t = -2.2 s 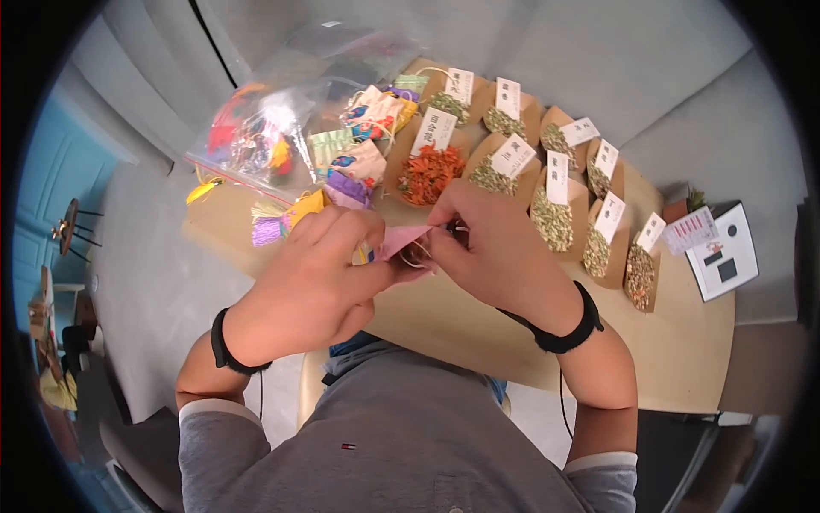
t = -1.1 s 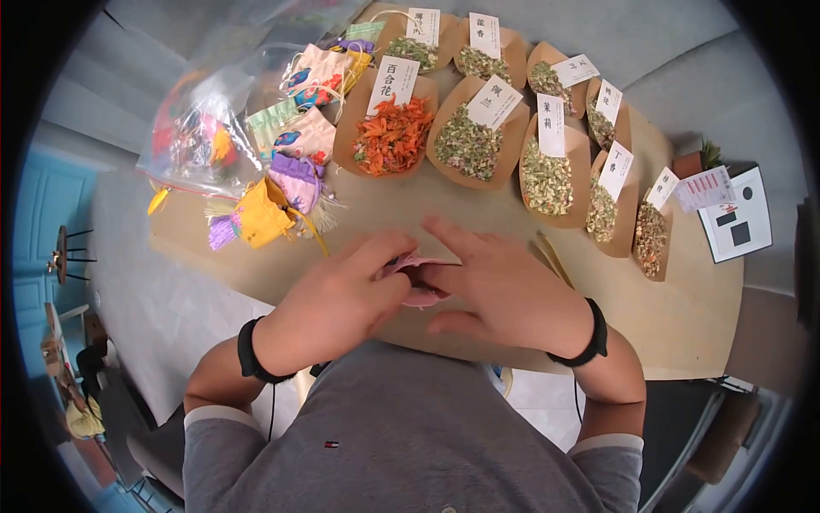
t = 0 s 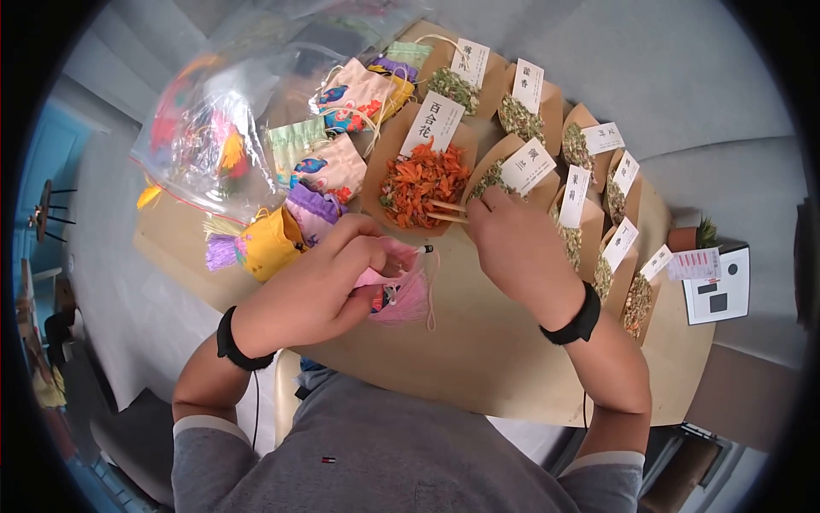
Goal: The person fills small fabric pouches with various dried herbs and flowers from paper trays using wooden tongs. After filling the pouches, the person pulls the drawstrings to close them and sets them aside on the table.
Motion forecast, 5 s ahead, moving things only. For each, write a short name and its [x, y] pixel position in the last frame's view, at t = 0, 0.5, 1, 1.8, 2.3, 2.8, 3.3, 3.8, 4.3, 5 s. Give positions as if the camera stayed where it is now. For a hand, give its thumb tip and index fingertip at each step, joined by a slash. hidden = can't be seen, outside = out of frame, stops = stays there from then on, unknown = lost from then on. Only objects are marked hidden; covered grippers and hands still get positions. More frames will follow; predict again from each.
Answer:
pink fabric drawstring pouch: [388, 271] [381, 254] [388, 266] [377, 256] [377, 243] [379, 247] [391, 232] [378, 252] [379, 248] [387, 186]
wooden tongs: [451, 212] [473, 193] [407, 264] [450, 178] [461, 215] [411, 236] [419, 229] [423, 232] [463, 180] [488, 153]
left hand: [365, 289]/[372, 272] [376, 272]/[391, 234] [384, 284]/[394, 229] [363, 274]/[380, 251] [379, 273]/[382, 224] [383, 255]/[403, 209] [397, 267]/[416, 172] [377, 273]/[382, 216] [377, 277]/[384, 194] [382, 218]/[393, 134]
right hand: [489, 229]/[485, 219] [508, 212]/[505, 204] [449, 278]/[446, 266] [497, 195]/[493, 187] [512, 222]/[498, 208] [449, 235]/[448, 230] [444, 235]/[437, 228] [459, 242]/[459, 233] [502, 195]/[505, 188] [527, 171]/[517, 158]

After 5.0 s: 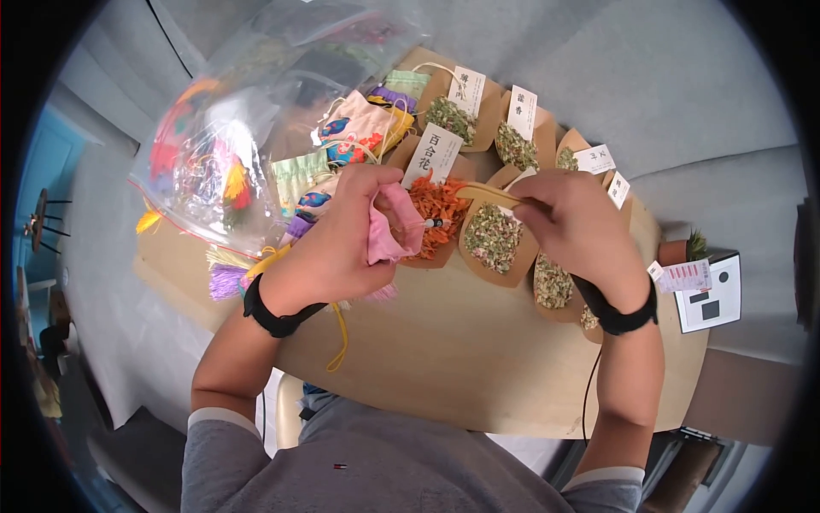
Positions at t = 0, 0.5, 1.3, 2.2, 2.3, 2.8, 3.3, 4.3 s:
pink fabric drawstring pouch: [393, 226] [392, 234] [388, 236] stops
wooden tongs: [491, 195] [488, 188] [484, 190] [464, 196] [458, 191] [449, 193] [419, 224] [467, 223]
left hand: [387, 254]/[401, 177] [383, 264]/[406, 185] [377, 260]/[403, 185] [375, 269]/[399, 192] [373, 265]/[395, 189] [373, 266]/[394, 185] [370, 257]/[388, 184] [376, 266]/[390, 188]
right hand: [526, 209]/[516, 197] [523, 209]/[522, 194] [519, 203]/[514, 191] [493, 207]/[489, 193] [487, 199]/[480, 186] [481, 199]/[472, 190] [470, 229]/[465, 217] [505, 223]/[505, 221]

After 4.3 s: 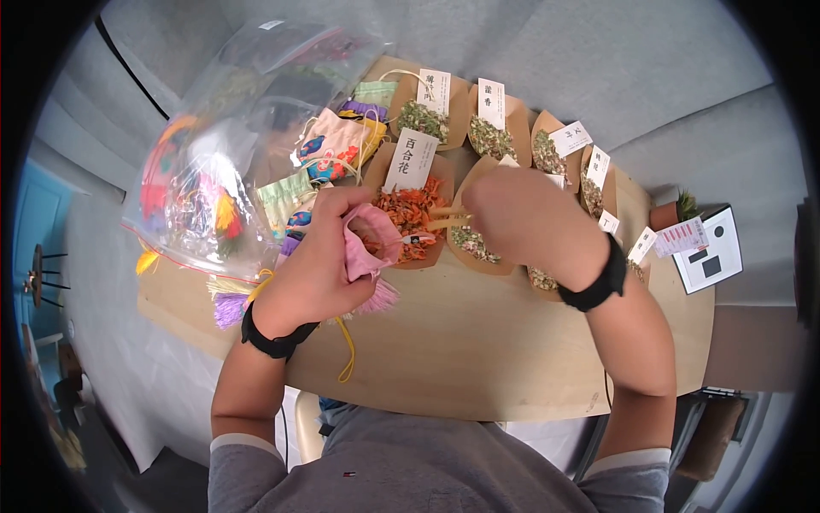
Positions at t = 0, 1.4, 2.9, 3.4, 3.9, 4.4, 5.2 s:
wooden tongs: [450, 218] [391, 246] [404, 236] [440, 188] [431, 197] [428, 223] [447, 207]
right hand: [485, 212]/[486, 210] [426, 241]/[421, 232] [445, 233]/[438, 223] [473, 195]/[467, 183] [460, 204]/[462, 201] [481, 221]/[472, 210] [475, 198]/[466, 187]

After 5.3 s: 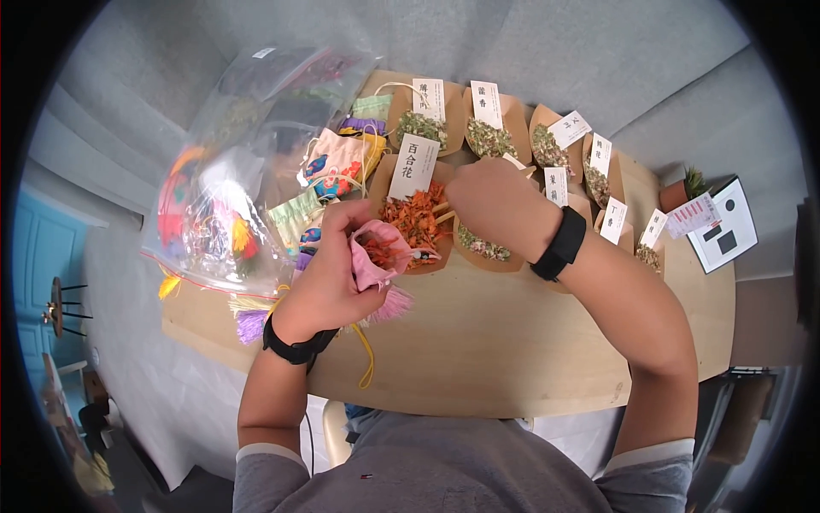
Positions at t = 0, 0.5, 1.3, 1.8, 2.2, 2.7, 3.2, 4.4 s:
pink fabric drawstring pouch: [378, 255] [378, 254] [370, 244] stops
wooden tongs: [445, 212] [446, 193] [419, 195] [432, 210] [439, 187] [448, 188] [445, 203] [443, 223]
left hand: [382, 282]/[370, 203] [381, 279]/[371, 201] [374, 269]/[351, 188] [369, 267]/[346, 187] [376, 271]/[353, 186] stops
right hand: [469, 200]/[473, 203] [486, 185]/[484, 187] [464, 188]/[455, 174] [464, 206]/[464, 204] [476, 187]/[469, 178] [483, 186]/[478, 176] [475, 190]/[471, 189] [472, 208]/[471, 208]

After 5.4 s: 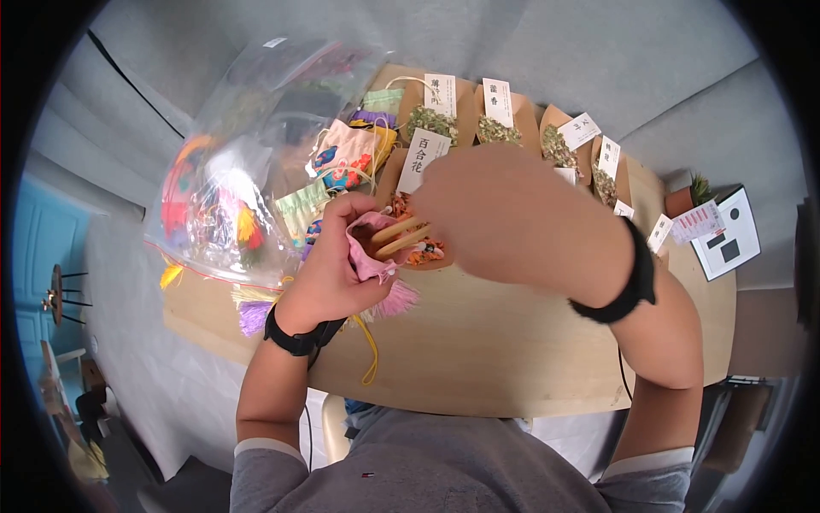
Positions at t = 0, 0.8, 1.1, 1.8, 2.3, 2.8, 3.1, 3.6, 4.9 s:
wooden tongs: [402, 235] [462, 198] [450, 197] [461, 170] [456, 199] [457, 198] [447, 184] [414, 201] [447, 220]
left hand: [387, 273]/[375, 203] [387, 280]/[371, 203] [390, 286]/[373, 206] [390, 285]/[376, 208] [391, 286]/[378, 208] [392, 286]/[381, 206] [391, 276]/[377, 201] [384, 271]/[365, 194] [379, 299]/[378, 208]
right hand: [449, 222]/[445, 218] [489, 178]/[488, 184] [471, 178]/[470, 182] [493, 169]/[494, 166] [494, 194]/[493, 193] [496, 197]/[488, 192] [493, 183]/[481, 173] [467, 195]/[460, 178] [480, 226]/[484, 224]

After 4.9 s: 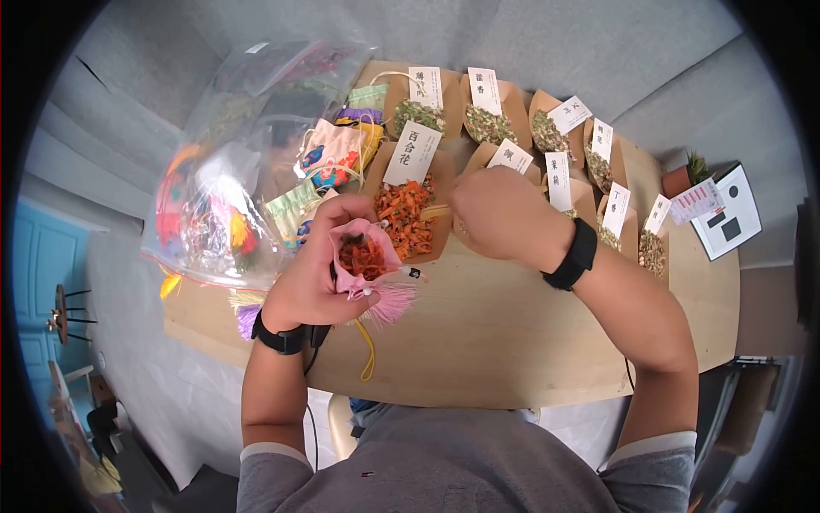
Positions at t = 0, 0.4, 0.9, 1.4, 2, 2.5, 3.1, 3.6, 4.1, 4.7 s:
pink fabric drawstring pouch: [364, 258] [365, 256] [351, 231] [354, 230] [357, 229] [360, 239] [357, 256] [356, 258] [352, 256] [349, 254]
wooden tongs: [437, 212] [437, 220] [424, 224] [435, 212] [383, 210] [367, 219] [427, 195] [418, 199] [391, 205] [408, 227]
left hand: [371, 295]/[364, 203] [374, 293]/[366, 201] [365, 264]/[341, 182] [365, 256]/[338, 175] [370, 259]/[339, 177] [372, 264]/[346, 179] [379, 294]/[345, 196] [380, 296]/[342, 195] [377, 290]/[336, 195] [375, 283]/[330, 189]
right hand: [471, 216]/[475, 213] [470, 217]/[471, 218] [462, 231]/[460, 227] [465, 217]/[473, 215] [426, 205]/[425, 197] [414, 212]/[420, 200] [446, 206]/[465, 205] [453, 199]/[456, 196] [421, 195]/[425, 195] [450, 227]/[447, 224]

